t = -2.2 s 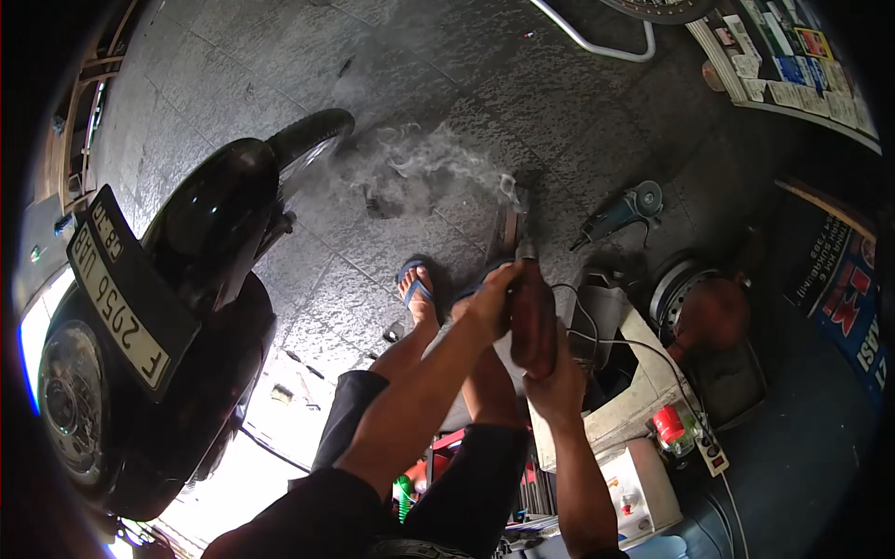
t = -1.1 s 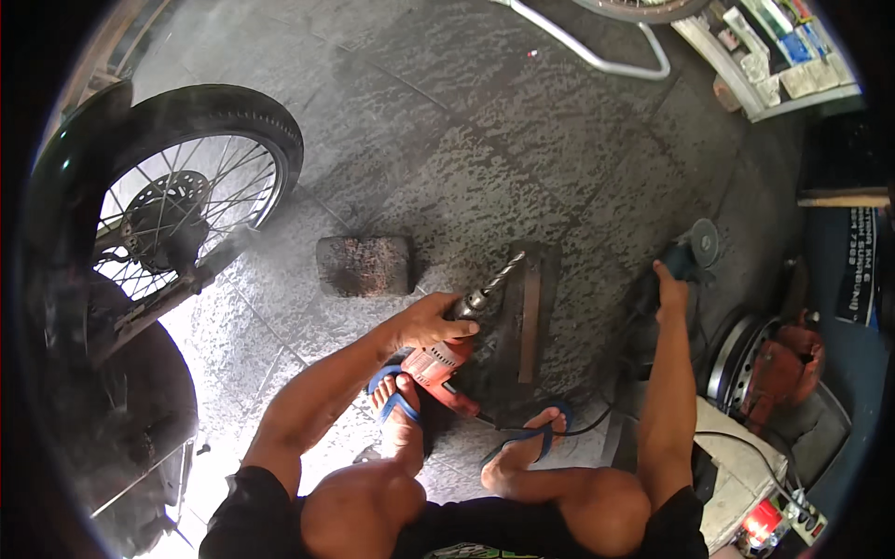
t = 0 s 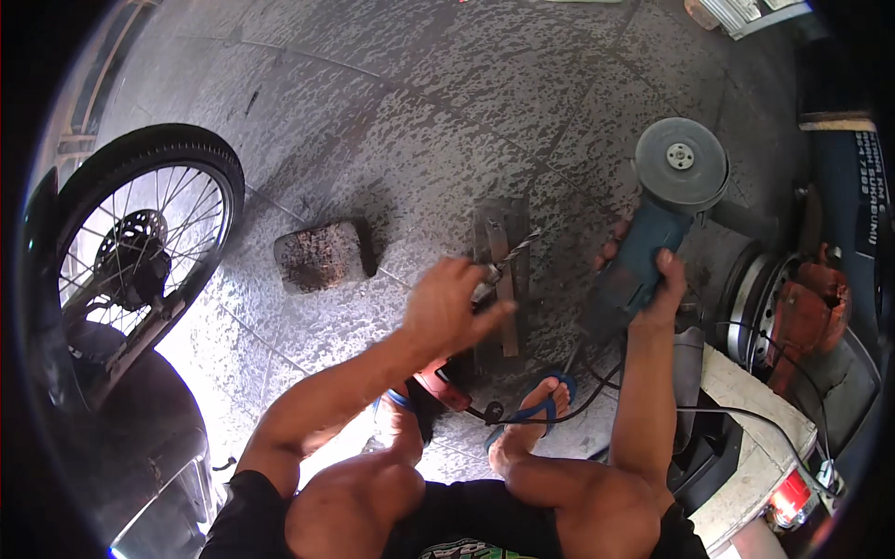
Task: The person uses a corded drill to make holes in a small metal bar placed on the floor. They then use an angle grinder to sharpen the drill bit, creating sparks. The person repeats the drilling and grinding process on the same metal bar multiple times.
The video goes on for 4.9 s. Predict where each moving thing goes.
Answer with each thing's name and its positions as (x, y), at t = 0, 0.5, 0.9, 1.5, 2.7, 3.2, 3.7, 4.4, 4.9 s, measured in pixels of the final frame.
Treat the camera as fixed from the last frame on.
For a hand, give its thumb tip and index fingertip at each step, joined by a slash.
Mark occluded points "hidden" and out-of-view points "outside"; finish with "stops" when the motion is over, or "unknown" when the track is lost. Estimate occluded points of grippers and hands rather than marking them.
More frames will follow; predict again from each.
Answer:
red corded drill: (436, 366) (436, 366) (430, 341) (371, 349) (331, 362) (329, 367) (334, 370) (331, 377) (328, 381)
blue angle grinder: (649, 240) (622, 264) (627, 302) (614, 342) (618, 361) (629, 362) (626, 363) stops
left hand: (508, 308)/(484, 271) (558, 373)/(535, 338) (494, 292)/(465, 267) (466, 327)/(466, 293) (472, 344)/(476, 305) stops
right hand: (668, 250)/(632, 220) (630, 261)/(605, 240) (616, 314)/(625, 290) (605, 361)/(624, 334) (608, 380)/(633, 351) (615, 386)/(645, 349) (615, 384)/(638, 359) (608, 386)/(637, 352) (604, 390)/(632, 360)

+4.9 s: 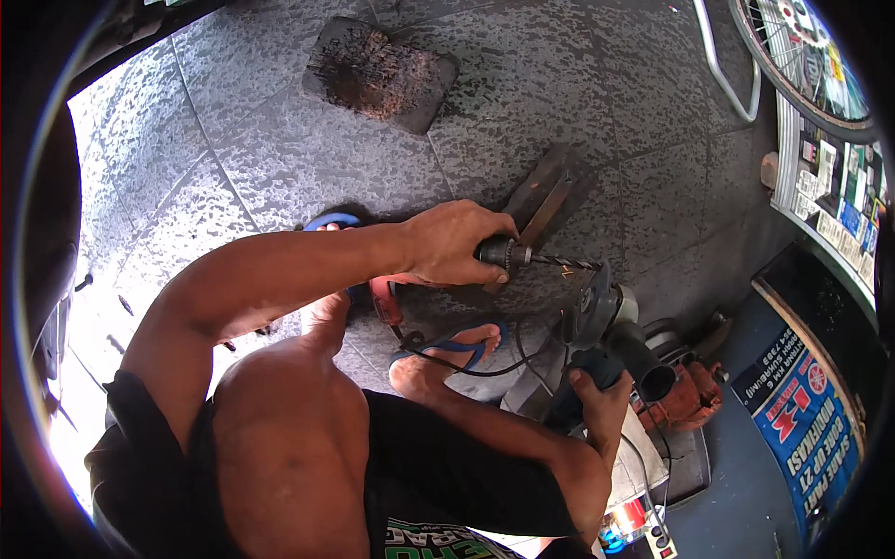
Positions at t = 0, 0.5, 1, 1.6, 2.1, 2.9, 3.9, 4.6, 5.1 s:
blue angle grinder: (598, 359) (596, 359) (594, 358) (594, 359) (594, 358) (594, 357) (592, 374) stops
right hand: (570, 370)/(592, 356) (572, 370)/(589, 358) (570, 371)/(587, 358) (570, 371)/(597, 358) (570, 370)/(597, 356) (570, 371)/(588, 359) (568, 386)/(599, 356) (559, 391)/(592, 355) (561, 386)/(591, 358)

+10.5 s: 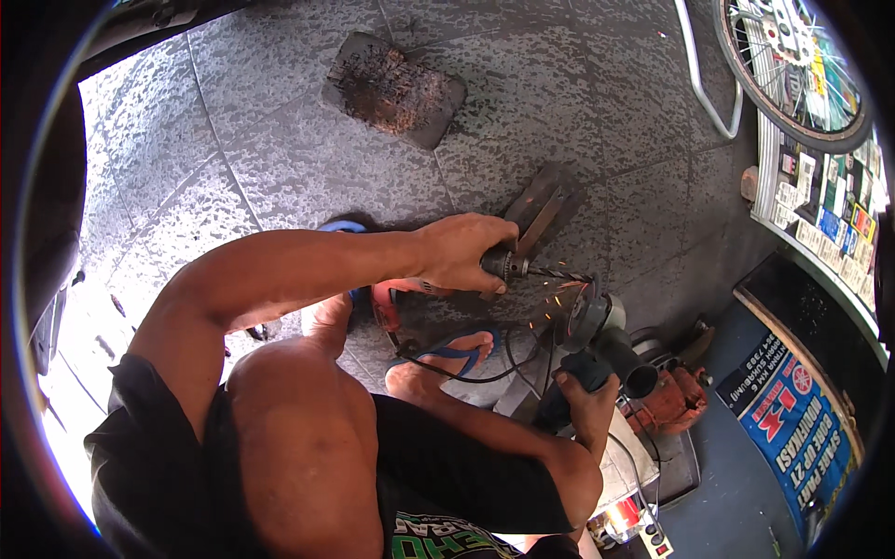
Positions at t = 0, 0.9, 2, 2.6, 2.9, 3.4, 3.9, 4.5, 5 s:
red corded drill: (417, 278) (422, 275) (412, 267) (447, 250) (446, 251) (446, 251) (447, 255) (459, 265) (573, 437)
blue angle grinder: (586, 365) (594, 371) (607, 360) (624, 363) (623, 344) (622, 303) (645, 265) stops
left hand: (496, 291)/(508, 251) (473, 296)/(490, 251) (459, 282)/(468, 233) (518, 296)/(520, 257) (551, 370)/(517, 365) (572, 359)/(554, 315) (494, 251)/(491, 206) (521, 215)/(487, 200) (583, 300)/(581, 341)
right hand: (563, 374)/(584, 362) (570, 377)/(582, 364) (576, 368)/(611, 346) (609, 356)/(617, 347) (631, 342)/(631, 323) (626, 305)/(607, 279) (637, 260)/(626, 262) (514, 339)/(536, 282) (559, 517)/(572, 447)

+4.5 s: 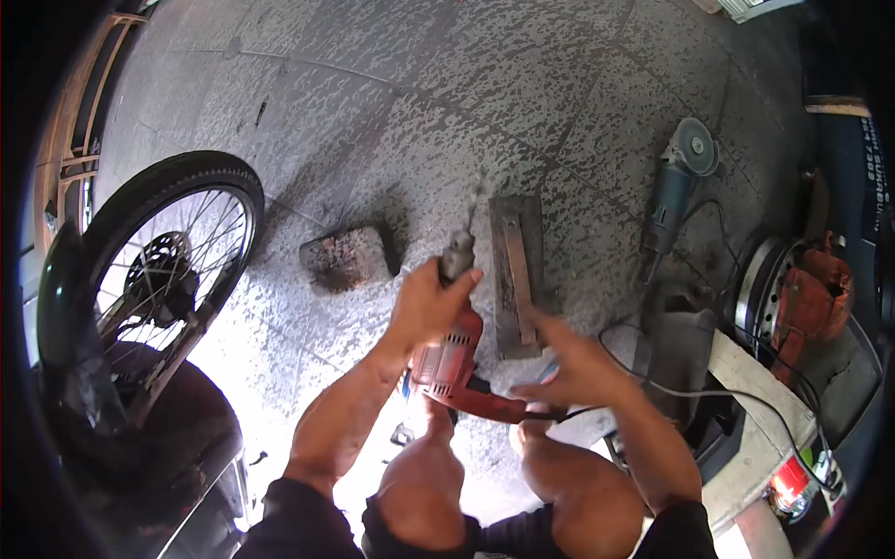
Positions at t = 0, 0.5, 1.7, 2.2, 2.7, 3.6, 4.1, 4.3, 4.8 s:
red corded drill: (447, 347) (522, 469) (468, 499) (603, 435) (570, 345) (566, 328) (551, 303) (550, 296) (558, 283)
left hand: (475, 275)/(454, 279) (485, 343)/(515, 374) (420, 414)/(445, 441) (535, 311)/(567, 339) (534, 251)/(561, 283) (528, 246)/(555, 270) (513, 230)/(553, 258) (511, 229)/(555, 255) (554, 282)/(531, 294)
right hand: (527, 377)/(539, 311) (552, 547)/(568, 472) (540, 439)/(548, 418) (591, 542)/(649, 445) (577, 434)/(619, 339) (587, 417)/(611, 324) (585, 381)/(600, 287) (587, 373)/(597, 273) (601, 389)/(609, 277)

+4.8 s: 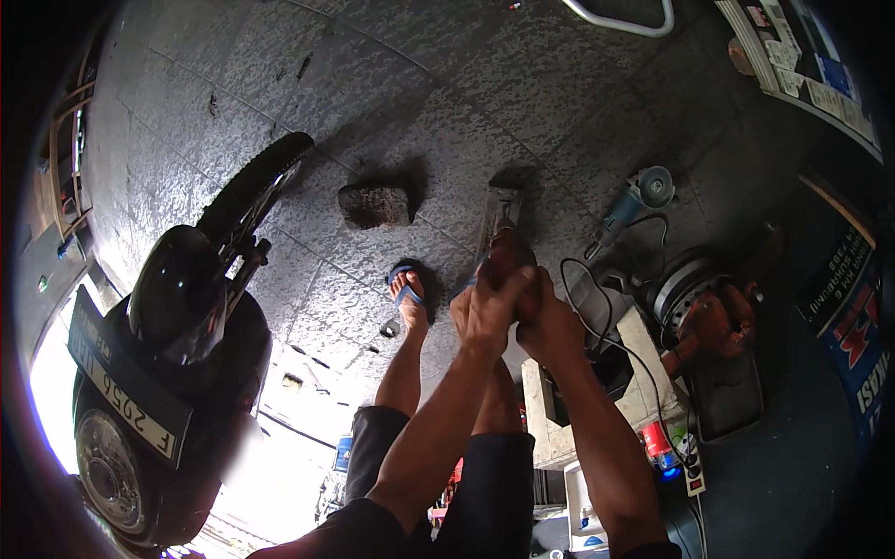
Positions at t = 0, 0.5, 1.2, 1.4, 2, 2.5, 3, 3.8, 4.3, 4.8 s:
red corded drill: (512, 266) (500, 258) (487, 263) (494, 254) (503, 266) (509, 267) (505, 283) (511, 274) (497, 273) (506, 262)
left hand: (509, 268)/(496, 261) (514, 262)/(487, 251) (484, 270)/(474, 258) (508, 255)/(488, 244) (505, 276)/(484, 260) (528, 276)/(498, 255) (498, 302)/(495, 279) (531, 292)/(494, 266) (486, 287)/(487, 277) (498, 271)/(497, 260)
right hand: (523, 328)/(543, 267) (520, 314)/(533, 255) (499, 324)/(519, 260) (513, 309)/(528, 255) (522, 323)/(533, 261) (530, 319)/(542, 264) (533, 336)/(530, 273) (524, 328)/(545, 272) (514, 321)/(521, 259) (539, 313)/(534, 247)

